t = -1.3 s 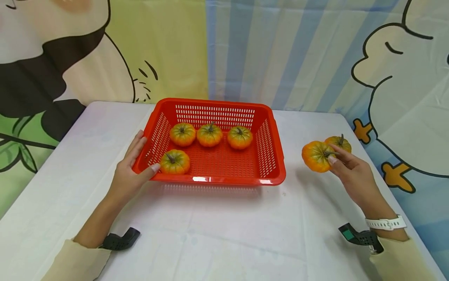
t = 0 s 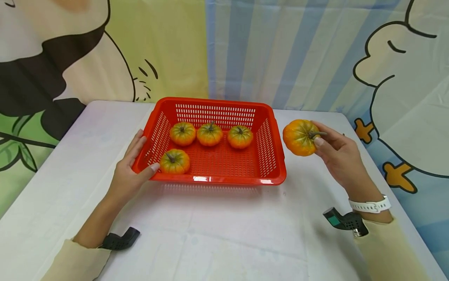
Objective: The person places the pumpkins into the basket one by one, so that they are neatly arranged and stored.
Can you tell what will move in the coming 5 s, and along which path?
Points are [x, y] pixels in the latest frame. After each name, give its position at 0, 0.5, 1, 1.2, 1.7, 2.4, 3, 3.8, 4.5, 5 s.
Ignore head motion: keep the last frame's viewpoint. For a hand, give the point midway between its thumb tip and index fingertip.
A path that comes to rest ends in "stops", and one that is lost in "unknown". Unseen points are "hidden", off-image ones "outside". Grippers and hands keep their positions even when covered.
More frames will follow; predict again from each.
small orange pumpkin: [301, 137] [287, 133] [277, 129] [274, 123] [265, 112] [239, 116] [225, 130] [212, 146] [207, 150] [205, 154]
right hand: [311, 130] [296, 125] [285, 120] [282, 114] [273, 102] [243, 108] [225, 120] [209, 138] [204, 140] [201, 144]

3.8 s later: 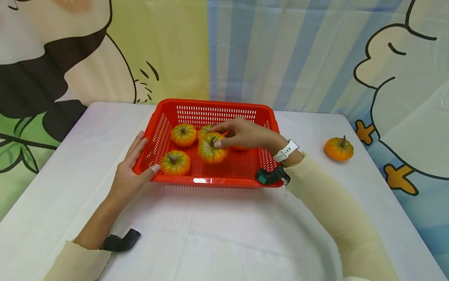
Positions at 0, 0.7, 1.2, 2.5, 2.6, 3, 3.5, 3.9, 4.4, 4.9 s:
small orange pumpkin: [213, 148] [208, 151] [206, 155] [205, 161] stops
right hand: [210, 140] [205, 141] [202, 146] [199, 154] [200, 154] [204, 153] [205, 156] [206, 156] [208, 146] [220, 135]

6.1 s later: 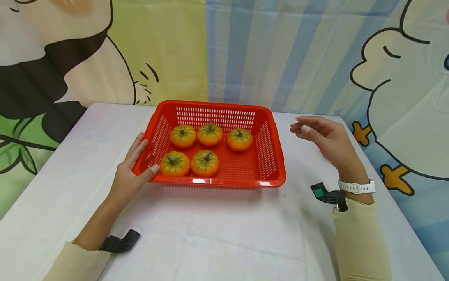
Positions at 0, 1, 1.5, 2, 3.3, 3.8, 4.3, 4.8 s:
small orange pumpkin: [335, 150] [335, 150] [335, 150] [334, 150] [331, 148] [318, 146] [313, 140] [309, 136]
right hand: [298, 124] [349, 120] [357, 128] [346, 141] [343, 141] [329, 138] [323, 132] [318, 127]

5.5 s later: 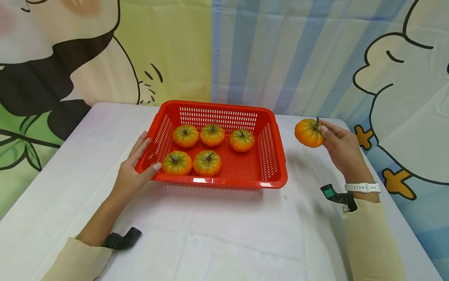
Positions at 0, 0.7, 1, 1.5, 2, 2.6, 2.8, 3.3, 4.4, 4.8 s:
small orange pumpkin: [309, 133] [301, 132] [295, 132] [280, 133] [268, 137] [254, 144] [250, 147] [244, 154] [244, 160] [245, 162]
right hand: [319, 123] [309, 121] [302, 120] [285, 121] [270, 125] [255, 132] [250, 135] [241, 143] [239, 151] [238, 155]

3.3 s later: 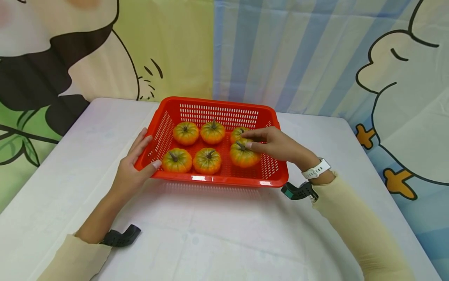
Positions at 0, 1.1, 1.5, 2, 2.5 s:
small orange pumpkin: [245, 153] [244, 158] [246, 161] [245, 164] [243, 164]
right hand: [242, 142] [239, 149] [238, 153] [238, 156] [237, 157]

